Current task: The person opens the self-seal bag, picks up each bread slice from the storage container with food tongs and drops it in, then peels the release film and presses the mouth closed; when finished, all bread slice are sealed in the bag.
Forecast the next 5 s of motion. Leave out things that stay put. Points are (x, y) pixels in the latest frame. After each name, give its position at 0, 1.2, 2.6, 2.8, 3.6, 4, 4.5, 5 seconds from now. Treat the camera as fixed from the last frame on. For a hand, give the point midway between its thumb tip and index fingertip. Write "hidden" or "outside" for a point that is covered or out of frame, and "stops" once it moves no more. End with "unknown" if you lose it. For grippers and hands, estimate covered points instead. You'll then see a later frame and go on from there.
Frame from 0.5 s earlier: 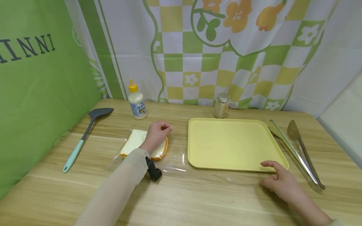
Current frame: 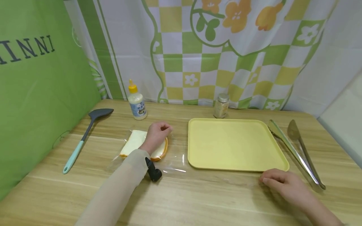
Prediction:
clear self-seal bag with bread slices: (146, 147) (146, 147) (146, 147) (146, 147) (146, 147) (146, 147) (146, 147) (152, 131)
thin clear release film strip: (231, 182) (233, 182) (264, 169) (258, 174) (236, 191) (236, 190) (239, 193) (239, 193)
left hand: (175, 129) (175, 129) (175, 129) (175, 129) (176, 129) (176, 129) (174, 127) (166, 105)
right hand: (263, 177) (264, 161) (265, 134) unknown

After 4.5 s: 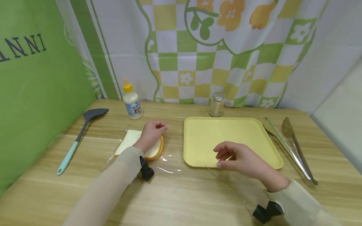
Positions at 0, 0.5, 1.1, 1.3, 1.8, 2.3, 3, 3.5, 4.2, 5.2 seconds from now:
clear self-seal bag with bread slices: (141, 146) (147, 130) (169, 123) (170, 122) (181, 123) (196, 134) (204, 136) (199, 133) (203, 141) (205, 146)
left hand: (170, 126) (162, 104) (163, 90) (168, 89) (176, 87) (181, 95) (181, 106) (172, 102) (175, 111) (172, 117)
right hand: (216, 158) (213, 152) (210, 137) (216, 123) (223, 105) (239, 107) (239, 104) (243, 105) (254, 114) (258, 123)

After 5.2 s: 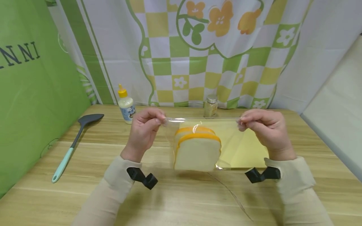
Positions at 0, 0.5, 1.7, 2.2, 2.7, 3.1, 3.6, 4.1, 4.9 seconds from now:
clear self-seal bag with bread slices: (197, 146) (198, 146) (183, 148) (185, 148) (179, 146) (177, 148) (171, 144) (138, 154) (144, 145)
left hand: (165, 119) (166, 121) (190, 120) (186, 120) (180, 117) (168, 117) (143, 119) (115, 116) (135, 117)
right hand: (247, 122) (244, 123) (186, 127) (199, 134) (212, 135) (219, 133) (212, 131) (178, 135) (176, 127)

